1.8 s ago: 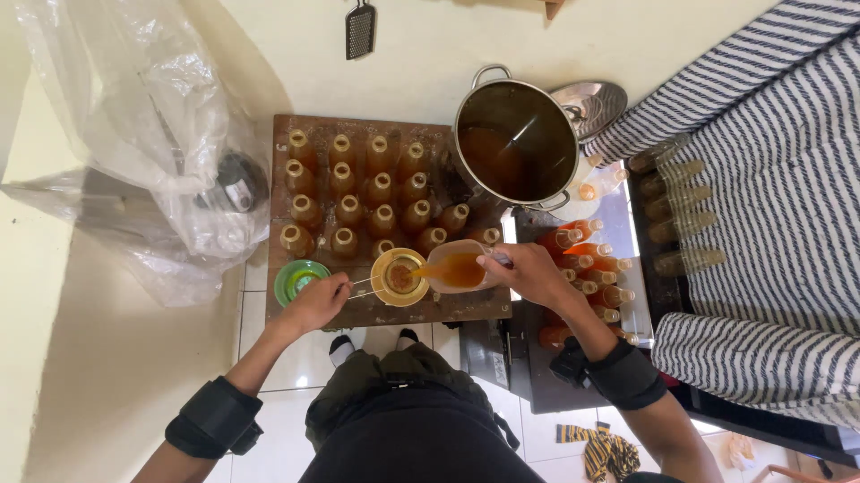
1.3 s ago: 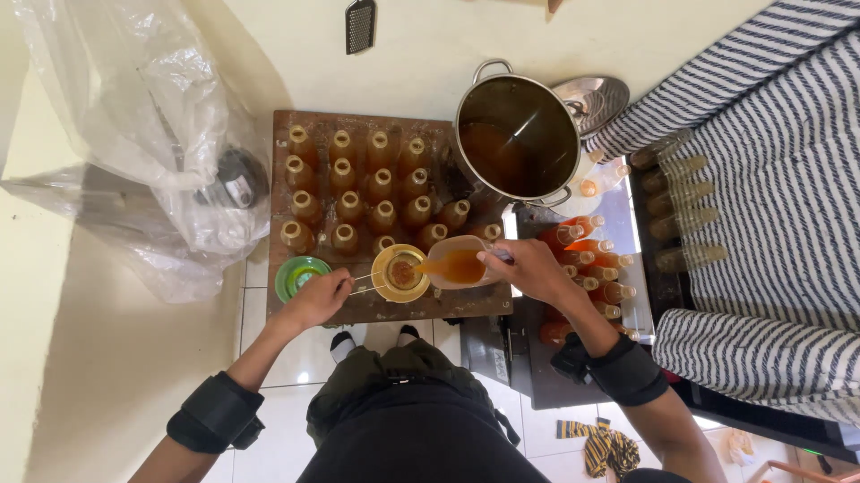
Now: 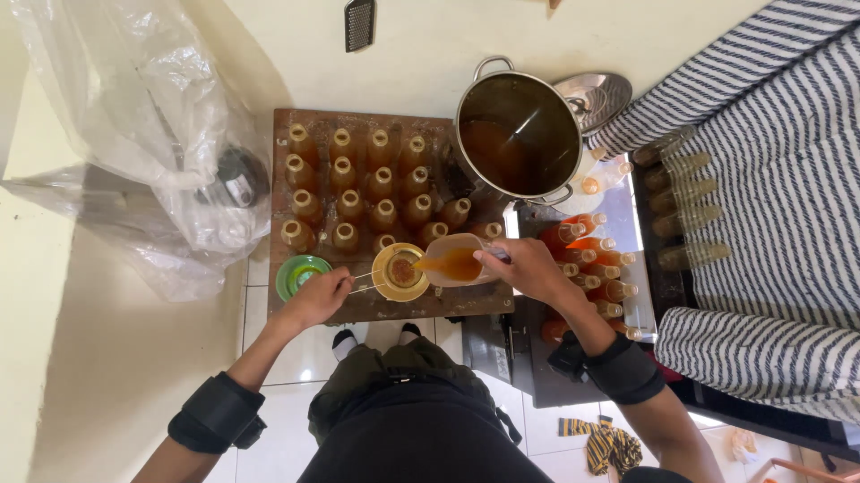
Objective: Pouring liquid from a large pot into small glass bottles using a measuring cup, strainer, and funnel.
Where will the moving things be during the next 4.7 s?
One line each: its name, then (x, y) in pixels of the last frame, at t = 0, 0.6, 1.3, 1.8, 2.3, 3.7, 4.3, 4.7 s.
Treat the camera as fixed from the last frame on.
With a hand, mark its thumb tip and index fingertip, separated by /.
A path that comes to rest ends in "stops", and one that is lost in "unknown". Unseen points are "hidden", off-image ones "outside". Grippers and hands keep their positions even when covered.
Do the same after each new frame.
translucent plastic measuring cup: (457, 260) (480, 257) (472, 273) (466, 275) (466, 279) (445, 277) stops
small wire-handled strainer: (402, 270) (401, 265) (395, 265) (392, 267) (395, 268) (310, 260) stops
left hand: (350, 282)/(348, 283) (348, 280)/(343, 281) (341, 282)/(337, 286) (338, 285)/(335, 290) (343, 285)/(339, 289) (266, 292)/(265, 298) stops
right hand: (478, 257)/(494, 262) (521, 260)/(512, 274) (499, 289)/(495, 304) (487, 293)/(480, 302) (487, 296)/(479, 303) (450, 260)/(454, 250) (448, 264)/(451, 253) (439, 260)/(441, 247)

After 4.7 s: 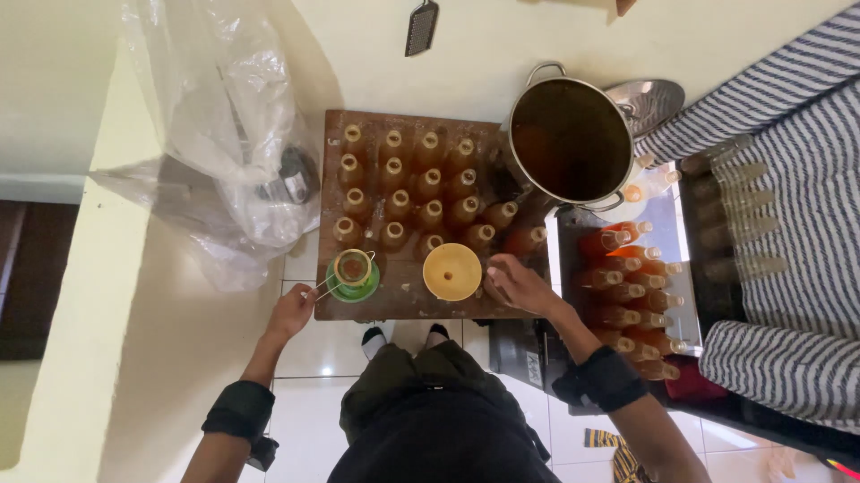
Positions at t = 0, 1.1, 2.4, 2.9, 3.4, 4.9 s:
yellow plastic funnel: (451, 271) (453, 267) (363, 283) (353, 291) (351, 295) (338, 290)
left hand: (316, 290)/(310, 293) (315, 293)/(294, 296) (333, 287)/(330, 268) (329, 292)/(325, 276) (330, 298)/(329, 277) (320, 304)/(304, 285)
right hand: (493, 272)/(493, 258) (481, 272)/(472, 262) (391, 283)/(384, 272) (379, 289)/(371, 281) (380, 297)/(375, 279) (381, 302)/(382, 286)

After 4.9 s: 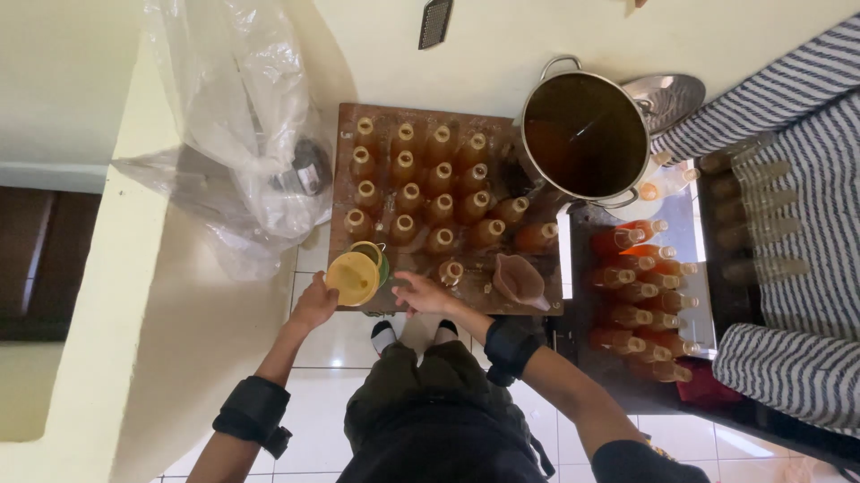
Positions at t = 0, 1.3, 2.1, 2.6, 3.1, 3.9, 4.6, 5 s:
small glass bottle: (450, 274) (456, 278) (459, 288) (542, 301) (660, 303) (694, 216) (633, 212) (630, 213)
left hand: (334, 290)/(319, 272) (443, 276)/(441, 260) (449, 290)/(446, 283) (526, 300)/(534, 293) (627, 300)/(646, 295) (663, 259)/(659, 254) (646, 243)/(645, 239) (645, 243)/(646, 235)
right hand: (394, 289)/(395, 274) (462, 276)/(458, 267) (463, 287)/(457, 278) (550, 300)/(536, 289) (673, 300)/(657, 293) (720, 216)/(707, 211) (652, 208)/(645, 205) (643, 208)/(638, 210)

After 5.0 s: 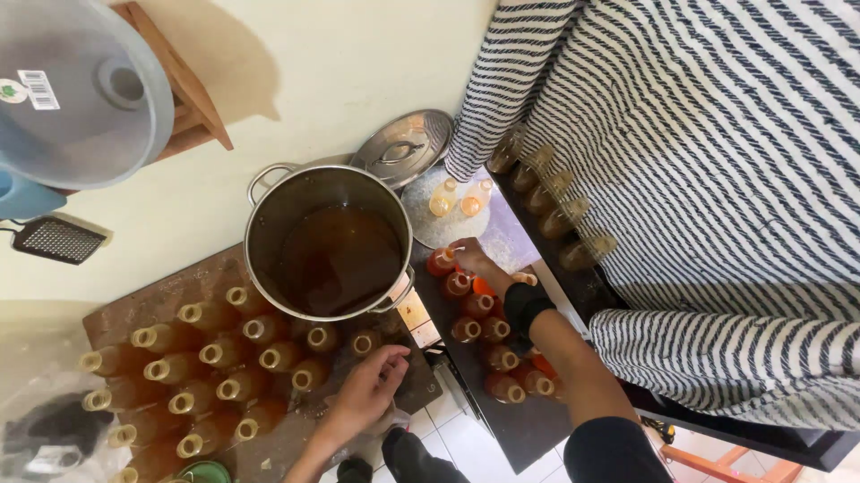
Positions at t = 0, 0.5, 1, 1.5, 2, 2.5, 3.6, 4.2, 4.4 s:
small glass bottle: (442, 200) (442, 200) (442, 200) (443, 205) (450, 206) (467, 204) outside (264, 472) (263, 473)
left hand: (404, 368)/(406, 351) (403, 373)/(405, 356) (401, 376)/(402, 357) (374, 388)/(373, 371) (370, 390)/(367, 372) (329, 434)/(329, 406) outside/(232, 482) outside/(265, 459) outside/(263, 456)
right hand: (449, 251)/(448, 253) (453, 248)/(449, 249) (456, 208)/(463, 198) (449, 202)/(457, 176) (457, 202)/(466, 186) (482, 203)/(487, 179) outside outside/(246, 480) outside/(245, 476)

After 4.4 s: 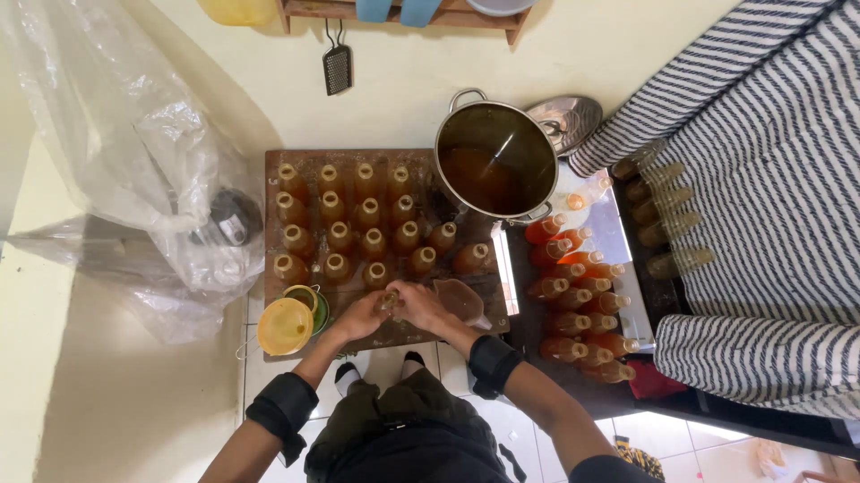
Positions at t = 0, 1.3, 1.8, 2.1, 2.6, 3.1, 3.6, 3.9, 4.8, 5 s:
yellow plastic funnel: (285, 326) (288, 320) (283, 321) (283, 321) (311, 301) (386, 285) (390, 294) stops
left hand: (388, 312)/(389, 294) (271, 335)/(253, 331) (267, 336)/(258, 328) (267, 338)/(260, 330) (288, 313)/(284, 302) (360, 295)/(359, 278) (368, 305)/(365, 292) (366, 307)/(363, 290) (327, 305)/(318, 290) (291, 316)/(275, 304)
right hand: (390, 310)/(389, 292) (302, 311)/(310, 294) (305, 314)/(302, 309) (312, 313)/(306, 307) (346, 297)/(342, 283) (420, 287)/(411, 274) (421, 295)/(414, 282) (418, 297)/(415, 282) (441, 284)/(440, 282) (451, 287)/(455, 282)

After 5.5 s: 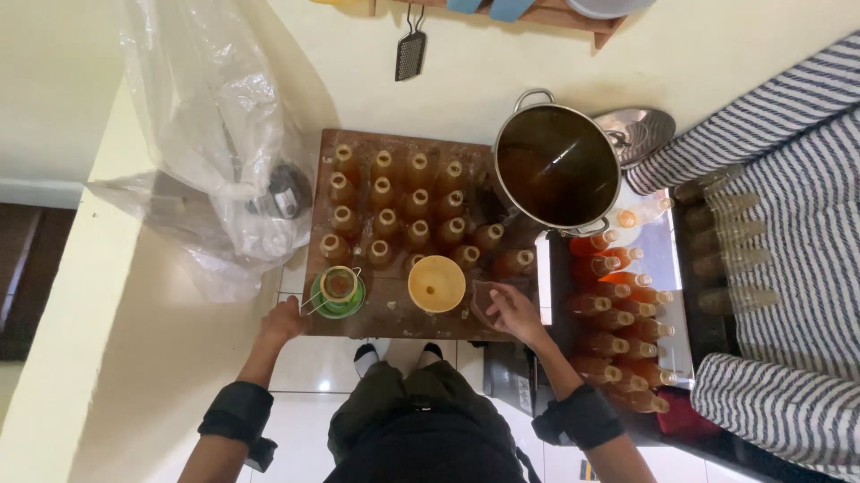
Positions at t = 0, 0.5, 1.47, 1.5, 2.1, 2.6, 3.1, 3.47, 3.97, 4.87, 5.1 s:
translucent plastic measuring cup: (486, 302) (494, 304) (488, 308) (488, 308) (493, 311) (566, 247) (570, 156) (533, 161) (520, 183) (527, 192) (525, 197)
small wire-handled strainer: (339, 284) (336, 283) (443, 284) (443, 284) (445, 282) (445, 282) (441, 273) (435, 277) (431, 286) (428, 291) (426, 296)
left hand: (309, 318)/(294, 308) (306, 321)/(297, 313) (396, 313)/(389, 306) (396, 312)/(390, 306) (395, 312)/(389, 303) (398, 313)/(391, 307) (394, 308)/(389, 299) (385, 315)/(384, 302) (381, 326)/(380, 310) (378, 329)/(377, 315) (377, 331)/(376, 318)
right hand: (493, 291)/(493, 287) (514, 309)/(510, 296) (508, 330)/(507, 335) (506, 331)/(505, 336) (522, 329)/(518, 345) (621, 263)/(616, 292) (608, 179)/(595, 190) (567, 178)/(564, 183) (549, 193)/(553, 187) (546, 206)/(547, 206) (540, 217)/(543, 217)

